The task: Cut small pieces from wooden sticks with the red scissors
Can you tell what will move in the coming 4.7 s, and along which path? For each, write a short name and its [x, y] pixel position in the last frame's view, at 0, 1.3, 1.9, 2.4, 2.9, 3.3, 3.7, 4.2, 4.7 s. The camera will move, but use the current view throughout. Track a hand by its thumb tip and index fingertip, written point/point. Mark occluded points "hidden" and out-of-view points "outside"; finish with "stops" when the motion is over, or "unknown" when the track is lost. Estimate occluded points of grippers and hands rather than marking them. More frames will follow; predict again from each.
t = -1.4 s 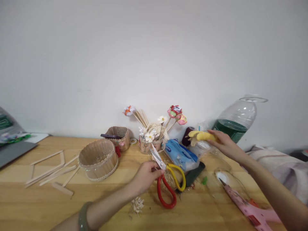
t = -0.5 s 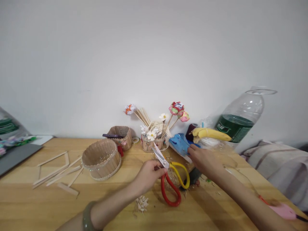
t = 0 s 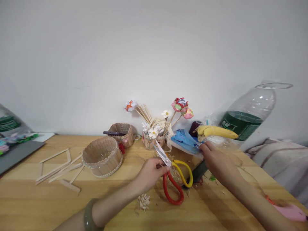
red and yellow scissors: [173, 173] [172, 167] [195, 158] [190, 169] [193, 164] [213, 161] [233, 157] [225, 159] [223, 158]
blue tissue pack: [186, 142] [179, 139] stops
left hand: [171, 168]/[170, 172] [174, 161]/[171, 165] [163, 159]/[166, 155] [168, 172]/[173, 169] [167, 170]/[168, 169] [163, 168]/[166, 169] [167, 167]/[174, 170] [166, 175]/[170, 177] [173, 176]/[175, 176]
right hand: [206, 154]/[199, 152] [184, 166]/[184, 157] [178, 160]/[180, 156] [173, 171]/[175, 166] [178, 166]/[182, 163] unknown

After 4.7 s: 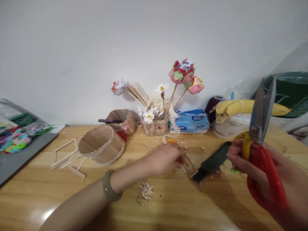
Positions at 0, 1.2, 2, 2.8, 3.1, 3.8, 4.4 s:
red and yellow scissors: [259, 146] [201, 158] [204, 164] [205, 163] [200, 164] [199, 164] [205, 161]
small wood sliver: hidden [174, 164] [175, 167] [180, 177] [179, 180] [175, 171] [176, 165]
left hand: [181, 165]/[183, 165] [168, 167]/[175, 166] [176, 167]/[173, 165] [181, 179]/[181, 176] [181, 176]/[178, 176] [177, 170]/[174, 170] [174, 165]/[173, 166]
right hand: [226, 151]/[231, 147] [170, 164]/[177, 161] [176, 166]/[180, 162] [176, 172]/[181, 173] [176, 171]/[183, 178] [172, 169]/[179, 165] [174, 167]/[179, 159]

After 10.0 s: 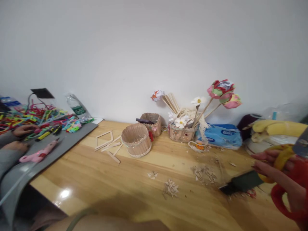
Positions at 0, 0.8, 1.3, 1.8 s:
red and yellow scissors: hidden hidden [284, 173] outside
round wooden-stick basket with lace trim: [136, 140] [145, 146] [180, 141] [191, 149]
small red plastic tool: [151, 135] [151, 135] [214, 136] [236, 145]

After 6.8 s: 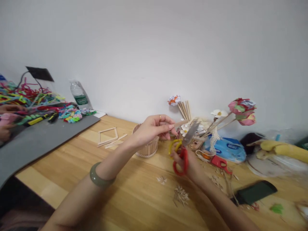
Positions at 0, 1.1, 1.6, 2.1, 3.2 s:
red and yellow scissors: [183, 149] hidden [243, 186] [270, 187] [242, 190]
flat wooden craft stick: [179, 124] [205, 147] [221, 159] [227, 174] [214, 179]
left hand: [175, 126]/[174, 126] [207, 148]/[199, 146] [229, 163]/[214, 162] [235, 178]/[218, 177] [214, 179]/[216, 183]

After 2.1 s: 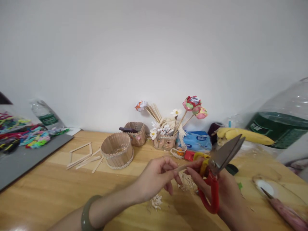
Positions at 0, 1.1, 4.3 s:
red and yellow scissors: [215, 171] [200, 178] [208, 173]
flat wooden craft stick: [183, 167] [178, 174] [180, 176]
left hand: [184, 170]/[177, 171] [176, 174]/[178, 178] [184, 178]/[175, 185]
right hand: [186, 167]/[191, 167] [185, 172]/[187, 171] [185, 170]/[187, 172]

